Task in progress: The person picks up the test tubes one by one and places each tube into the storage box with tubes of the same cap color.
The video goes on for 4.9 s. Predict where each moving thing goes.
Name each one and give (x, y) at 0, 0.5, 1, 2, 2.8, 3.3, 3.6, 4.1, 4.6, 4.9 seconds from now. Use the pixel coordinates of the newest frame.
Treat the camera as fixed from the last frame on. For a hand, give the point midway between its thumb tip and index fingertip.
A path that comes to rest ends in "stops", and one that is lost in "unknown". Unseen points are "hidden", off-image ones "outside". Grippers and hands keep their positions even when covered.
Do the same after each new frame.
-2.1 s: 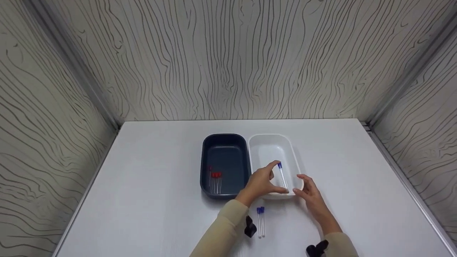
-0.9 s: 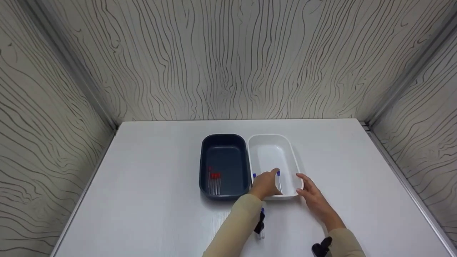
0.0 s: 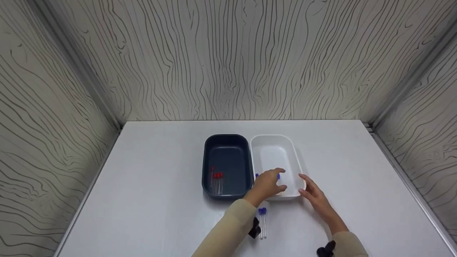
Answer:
blue-capped test tube: (261, 223) (261, 223) (261, 223) (261, 223) (261, 223) (261, 223) (260, 222) (260, 214) (261, 210) (263, 207)
left hand: (290, 185) (289, 191) (284, 204) (270, 225) (268, 229) (267, 229) (267, 228) (266, 220) (269, 216) (271, 212)

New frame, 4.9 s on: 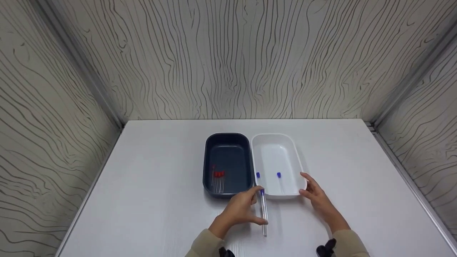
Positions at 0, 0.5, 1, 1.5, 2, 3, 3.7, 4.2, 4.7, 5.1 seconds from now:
blue-capped test tube: (264, 206) (270, 196) (273, 188) (275, 180) (280, 175) (287, 178) (283, 181) (289, 181) stops
left hand: (271, 211) (277, 202) (280, 194) (282, 186) (286, 181) (294, 184) (290, 188) (289, 188) (292, 185) (293, 182)

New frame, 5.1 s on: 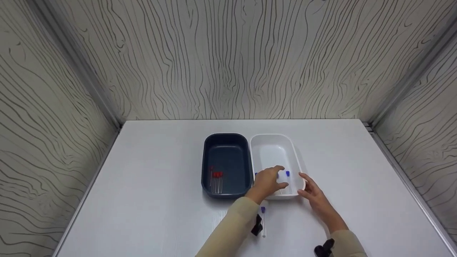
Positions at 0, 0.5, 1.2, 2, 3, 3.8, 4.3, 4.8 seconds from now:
left hand: (291, 183) (290, 184) (285, 199) (274, 221) (270, 226) (270, 226) (273, 223) (275, 220)

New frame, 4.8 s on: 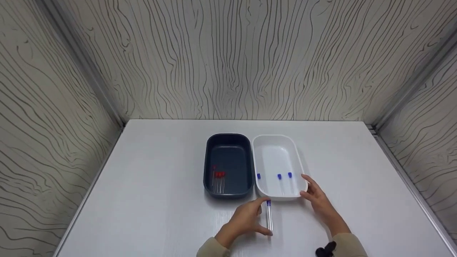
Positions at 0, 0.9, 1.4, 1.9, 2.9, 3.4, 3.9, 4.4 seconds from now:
blue-capped test tube: (270, 216) (272, 200) (276, 189) (281, 181) (290, 179) (289, 178) (285, 182) (283, 183)
left hand: (277, 221) (279, 205) (283, 196) (288, 187) (297, 185) (296, 184) (291, 189) (290, 190)

